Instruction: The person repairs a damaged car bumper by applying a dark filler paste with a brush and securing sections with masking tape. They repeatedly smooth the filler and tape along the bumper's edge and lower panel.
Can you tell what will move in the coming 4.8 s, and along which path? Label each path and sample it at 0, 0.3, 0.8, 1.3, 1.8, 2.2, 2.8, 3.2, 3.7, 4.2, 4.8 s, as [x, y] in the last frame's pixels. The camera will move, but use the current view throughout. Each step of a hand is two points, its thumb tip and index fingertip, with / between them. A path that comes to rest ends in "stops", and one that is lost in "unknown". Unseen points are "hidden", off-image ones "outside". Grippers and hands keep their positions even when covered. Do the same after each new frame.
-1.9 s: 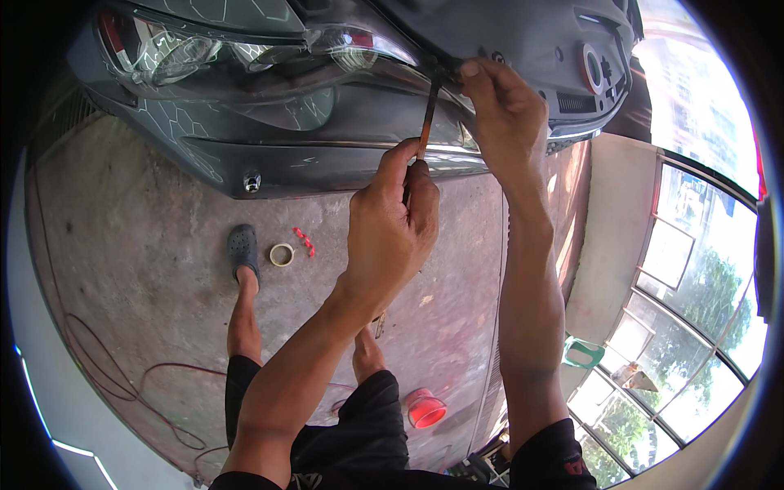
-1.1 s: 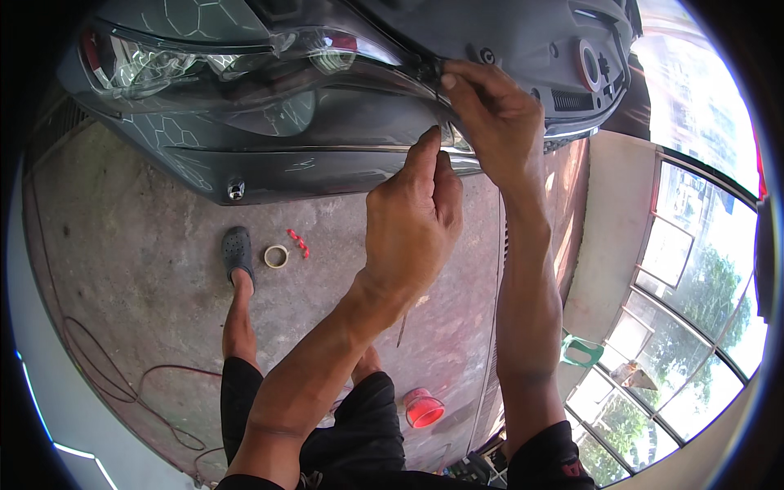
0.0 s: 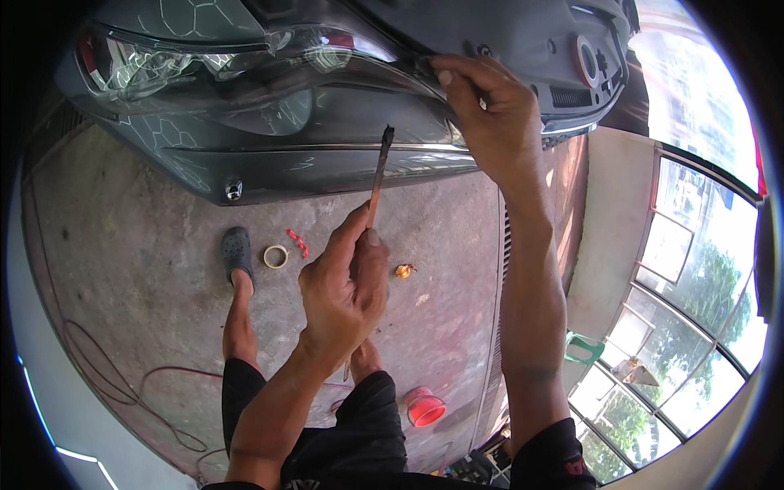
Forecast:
orange stick brush with black tip: [374, 206] [319, 273] [314, 295] [319, 298] [317, 299] [318, 295] [313, 288] [315, 280] [300, 287] stops
left hand: [368, 240]/[367, 207] [323, 294]/[318, 270] [317, 316]/[313, 298] [319, 320]/[316, 302] [317, 319]/[315, 300] [317, 315]/[312, 299] [315, 294]/[310, 290] [313, 285]/[310, 283] [321, 264]/[319, 257] [386, 64]/[431, 59] [377, 67]/[417, 65]
right hand: [449, 80]/[437, 65] [461, 89]/[443, 63] [458, 103]/[430, 66] [461, 106]/[430, 69] [461, 111]/[430, 73] [465, 105]/[444, 60] [487, 98]/[459, 52] [485, 95]/[467, 49] [475, 99]/[470, 54] [458, 105]/[473, 60] [444, 115]/[455, 75]

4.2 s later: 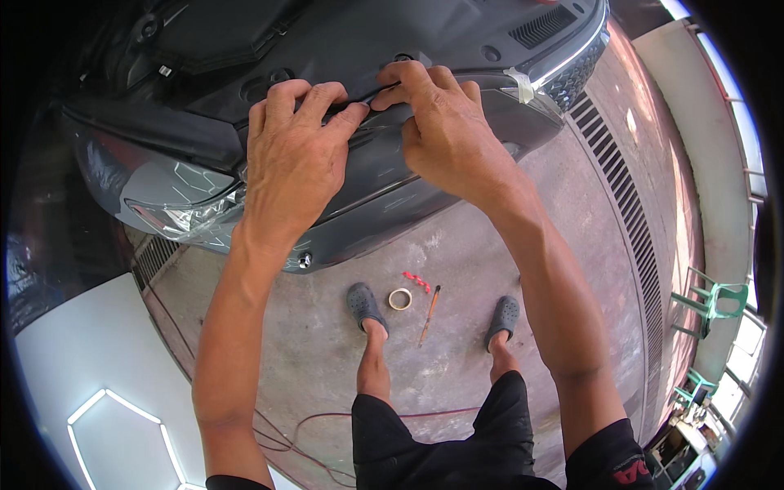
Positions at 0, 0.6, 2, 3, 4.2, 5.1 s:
roll of cream masking tape: [399, 299] [399, 299] [400, 302] [400, 174] [437, 144] [438, 148]
left hand: [331, 134]/[359, 107] [334, 138]/[361, 115] [414, 307]/[403, 302] [415, 176]/[415, 167] [390, 114]/[413, 126] [390, 117]/[414, 130]
right hand: [415, 121]/[392, 79] [409, 138]/[385, 103] [415, 128]/[384, 109] [409, 121]/[387, 104] [377, 96]/[372, 87] [377, 101]/[371, 92]

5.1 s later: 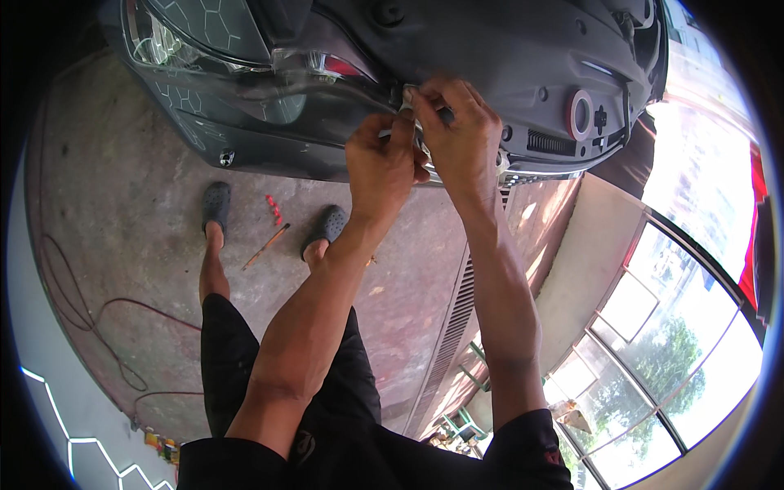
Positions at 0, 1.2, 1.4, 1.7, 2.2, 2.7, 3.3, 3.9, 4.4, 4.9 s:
roll of cream masking tape: [409, 149] [352, 231] [311, 217] [303, 106] [264, 163] [210, 307] [241, 248] [240, 303] [239, 298] [235, 296]
left hand: [411, 109]/[413, 129] [355, 224]/[362, 216] [331, 214]/[323, 176] [358, 145]/[392, 112] [320, 178]/[340, 149] [246, 313]/[243, 297] [290, 263]/[294, 237] [266, 314]/[264, 298] [266, 305]/[263, 291] [263, 303]/[259, 287]
right hand: [418, 91]/[421, 81] [403, 117]/[422, 93] [393, 121]/[418, 93] [388, 129]/[410, 92] [411, 171]/[420, 150] [369, 143]/[398, 98] [399, 147]/[408, 94] [421, 145]/[429, 104] [439, 152]/[463, 110] [449, 156]/[465, 115]

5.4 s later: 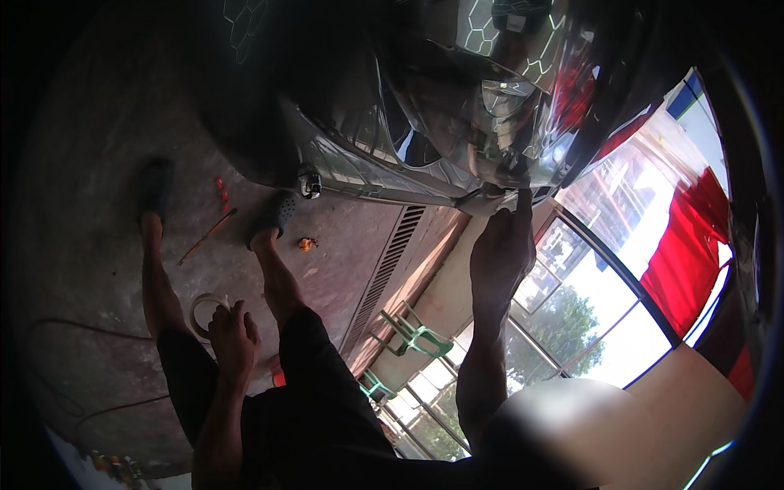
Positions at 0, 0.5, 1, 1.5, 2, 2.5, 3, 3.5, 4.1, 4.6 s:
left hand: [245, 318]/[240, 302] [244, 319]/[240, 305] [239, 320]/[235, 307] [238, 321]/[233, 308] [240, 321]/[235, 310] [240, 321]/[235, 308] [238, 320]/[234, 308] [227, 320]/[222, 307] stops
right hand: [506, 214]/[526, 183] [508, 211]/[523, 175] [510, 213]/[525, 185] [506, 202]/[518, 191] [519, 192]/[516, 186] [524, 194]/[513, 184] [518, 193]/[516, 184] [528, 186]/[532, 172] [521, 175]/[521, 167] [515, 196]/[513, 195]

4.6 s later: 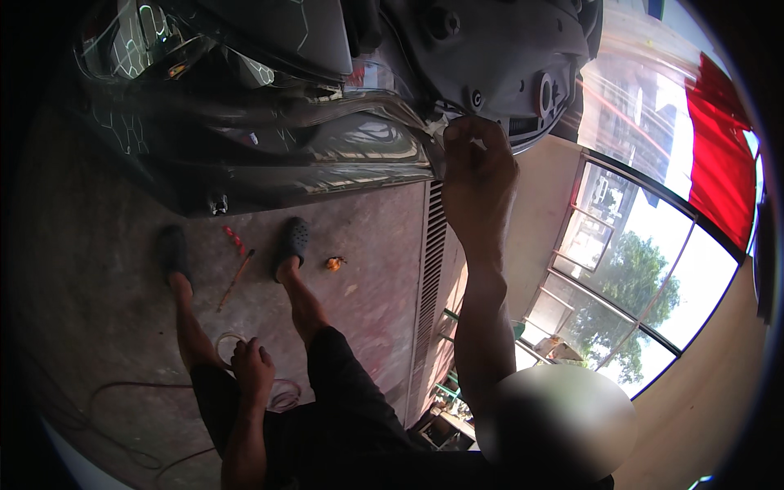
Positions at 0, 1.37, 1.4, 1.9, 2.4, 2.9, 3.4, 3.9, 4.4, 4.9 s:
orange stick brush with black tip: [235, 281] [235, 281] [235, 281] [235, 281] [235, 281] [235, 281] [235, 281] [234, 274] [225, 271] [219, 277]
roll of cream masking tape: [232, 350] [259, 272] [261, 270] [279, 267] stops
short strip of masking tape: [439, 124] [296, 343] [296, 345] hidden hidden hidden [319, 338] [327, 309] hidden hidden
left hand: [261, 351]/[255, 342] [258, 291]/[269, 265] [260, 287]/[271, 262] [280, 316]/[283, 294] [346, 178]/[410, 141] [342, 130]/[420, 103] [240, 286]/[230, 277] [238, 283]/[231, 277] [224, 273]/[219, 270] [218, 272]/[215, 272]
right hand: [456, 133]/[453, 133] [301, 337]/[296, 335] [301, 338]/[295, 335] [296, 335]/[293, 332] [288, 335]/[289, 327] [279, 340]/[280, 331] [312, 335]/[314, 330] [328, 306]/[321, 309] [320, 291]/[323, 285] [321, 279]/[323, 279]

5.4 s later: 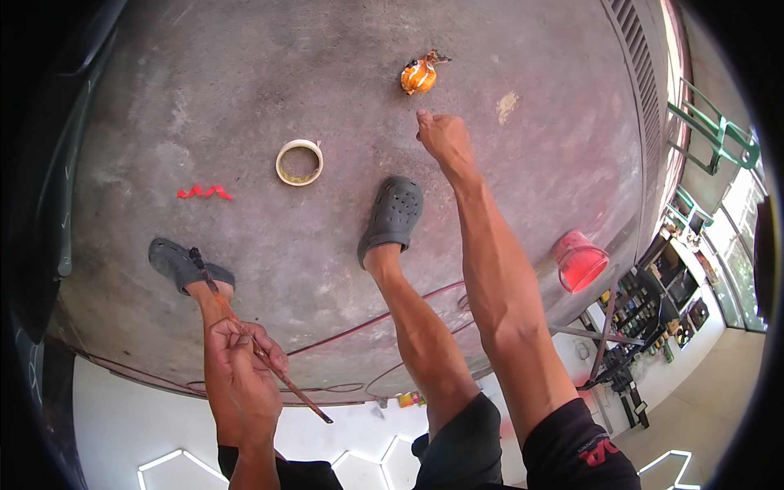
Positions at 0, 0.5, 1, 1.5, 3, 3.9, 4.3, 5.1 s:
orange stick brush with black tip: [255, 344] [294, 330] [284, 322] [255, 323] [261, 315] [271, 334] [276, 339] [295, 339]
crumpled orange filler tube: [419, 76] [419, 76] [418, 79] [354, 290] [306, 299] [353, 269] [359, 270] [360, 267]
left hand: [242, 334]/[242, 328] [291, 323]/[295, 321] [287, 312]/[290, 303] [277, 307]/[278, 284] [305, 308]/[299, 296] [283, 334]/[279, 304] [286, 336]/[285, 309] [303, 343]/[303, 309]
right hand: [417, 123]/[428, 125] [398, 116]/[420, 127] [416, 78]/[415, 79] [358, 286]/[349, 265] [317, 297]/[310, 274] [369, 253]/[362, 238] stops

